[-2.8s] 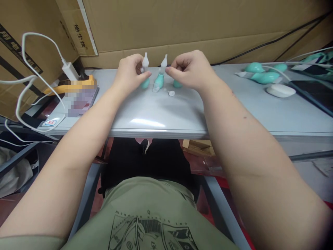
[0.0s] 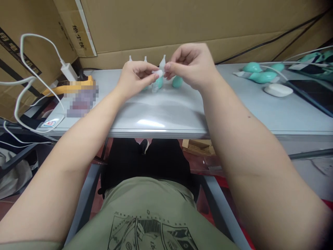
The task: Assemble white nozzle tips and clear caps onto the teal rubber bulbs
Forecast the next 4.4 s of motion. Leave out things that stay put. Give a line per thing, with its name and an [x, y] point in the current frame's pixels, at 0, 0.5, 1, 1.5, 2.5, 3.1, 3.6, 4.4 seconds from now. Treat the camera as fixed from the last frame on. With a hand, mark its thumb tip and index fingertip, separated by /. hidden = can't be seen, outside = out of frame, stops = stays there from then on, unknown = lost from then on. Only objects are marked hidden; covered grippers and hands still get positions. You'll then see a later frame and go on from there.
white nozzle tip: [161, 73] [151, 75] [151, 80] [151, 79] [151, 78] [151, 76] [151, 75] [151, 79]
left hand: [158, 73]/[157, 73] [150, 76]/[146, 78] [150, 81]/[146, 83] [150, 80]/[145, 82] [152, 82]/[151, 77] [153, 79]/[150, 75] [150, 80]/[150, 75] [146, 81]/[146, 80]
right hand: [154, 68]/[173, 67] [170, 82]/[168, 83] [170, 84]/[170, 85] [173, 70]/[171, 72] [147, 78]/[152, 73] [146, 77]/[152, 71] [145, 76]/[154, 74] [145, 79]/[155, 76]

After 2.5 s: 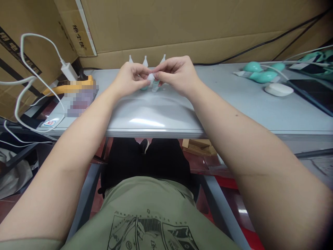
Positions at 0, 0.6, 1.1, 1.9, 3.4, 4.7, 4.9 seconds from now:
left hand: [152, 81]/[151, 76] [153, 79]/[150, 75] [150, 80]/[150, 74] [146, 80]/[147, 80] [150, 80]/[146, 83] [157, 73]/[146, 79] [156, 74]/[146, 80]
right hand: [147, 78]/[152, 73] [146, 77]/[152, 71] [145, 76]/[154, 74] [146, 79]/[155, 76] [148, 82]/[157, 78] [146, 73]/[157, 72] [147, 75]/[157, 73]

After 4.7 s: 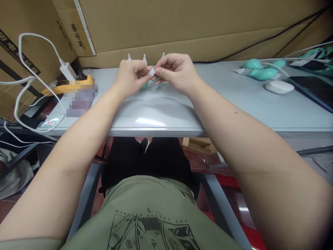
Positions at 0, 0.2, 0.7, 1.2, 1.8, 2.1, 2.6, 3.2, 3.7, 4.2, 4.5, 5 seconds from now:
white nozzle tip: [152, 72] [152, 74] [154, 78] [153, 76] [144, 94] stops
clear plastic cap: [154, 87] [154, 87] [154, 87] [154, 87] [154, 87] [154, 87] [153, 86] [154, 84] [155, 74] [151, 70] stops
left hand: [156, 71]/[145, 78] [155, 73]/[145, 79] [151, 76]/[145, 82] [150, 78]/[147, 81] [140, 96]/[143, 94] [142, 96]/[146, 92] [147, 86]/[146, 85] [149, 84]/[148, 80] [156, 80]/[153, 77] [147, 72]/[147, 72] [157, 72]/[151, 74] [158, 71]/[151, 74]
right hand: [145, 71]/[156, 70] [146, 73]/[156, 72] [148, 77]/[157, 75] [148, 76]/[153, 73] [166, 92]/[165, 89] [166, 92]/[165, 91] [152, 85]/[157, 85] [146, 84]/[155, 82] [147, 67]/[158, 70] [146, 72]/[155, 69] stops

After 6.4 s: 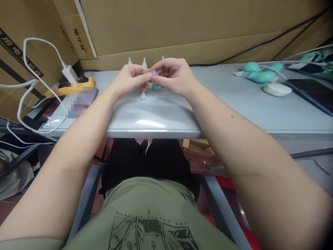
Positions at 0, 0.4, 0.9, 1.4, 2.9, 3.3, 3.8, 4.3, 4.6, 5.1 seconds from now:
clear plastic cap: [152, 75] [152, 75] [152, 77] [151, 79] [177, 59] [172, 72] [183, 46] [157, 64] [161, 66] [157, 80]
teal rubber bulb: hidden hidden hidden hidden [177, 80] [176, 82] [181, 67] [153, 78] [145, 76] [142, 76]
left hand: [157, 75]/[152, 77] [156, 76]/[150, 78] [153, 76]/[148, 80] [154, 78]/[145, 81] [151, 77]/[144, 80] [150, 79]/[143, 81] [159, 69]/[146, 76] [163, 82]/[156, 82] [148, 80]/[146, 79] [149, 75]/[144, 80]
right hand: [141, 85]/[151, 73] [142, 84]/[149, 74] [141, 85]/[149, 75] [140, 86]/[149, 77] [170, 63]/[178, 61] [174, 75]/[171, 74] [174, 43]/[184, 49] [145, 63]/[160, 62] [152, 62]/[165, 64] [153, 85]/[158, 79]

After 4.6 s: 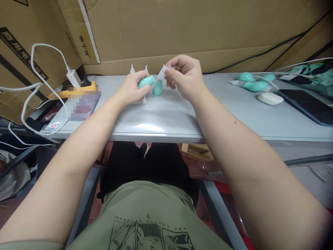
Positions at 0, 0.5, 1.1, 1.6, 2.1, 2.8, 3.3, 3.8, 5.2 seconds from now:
white nozzle tip: [144, 101] [144, 101] [144, 101] [144, 101] [144, 101] [144, 101] [144, 101] [144, 101] [163, 77]
clear plastic cap: [162, 73] [158, 86] [157, 81] [157, 81] [156, 84] [156, 85] [156, 83] [155, 89] [136, 60]
teal rubber bulb: [147, 82] [144, 82] [144, 84] [145, 85] [144, 87] [145, 87] [146, 85] [146, 90] [127, 70]
left hand: [149, 86]/[147, 85] [150, 81]/[146, 85] [155, 85]/[146, 89] [152, 87]/[147, 88] [152, 88]/[147, 90] [148, 90]/[147, 90] [152, 87]/[150, 88] [148, 94]/[147, 92] [139, 63]/[143, 66]
right hand: [154, 70]/[165, 71] [154, 90]/[159, 85] [149, 84]/[160, 79] [146, 85]/[161, 80] [150, 86]/[158, 83] [147, 91]/[157, 86] [147, 87]/[159, 83] [145, 94]/[155, 88] [154, 68]/[163, 75]

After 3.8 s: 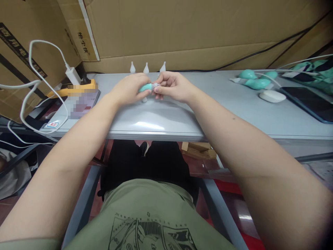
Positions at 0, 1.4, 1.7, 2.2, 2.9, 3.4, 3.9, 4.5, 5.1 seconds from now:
white nozzle tip: [145, 99] [164, 74] [162, 77] [159, 80] [158, 79] [156, 79] stops
clear plastic cap: [155, 87] [136, 57] [143, 67] [150, 82] stops
teal rubber bulb: [146, 87] [127, 67] [132, 73] [139, 84] stops
left hand: [148, 92]/[147, 89] [139, 60]/[143, 63] [146, 70]/[142, 70] [148, 87]/[145, 84] [150, 85]/[147, 85] stops
right hand: [145, 92]/[155, 86] [155, 65]/[164, 72] [152, 82]/[160, 75] [151, 89]/[158, 77] [149, 85]/[156, 77] [146, 86]/[155, 78] [148, 87]/[155, 80] [147, 87]/[154, 81] [148, 87]/[152, 83]

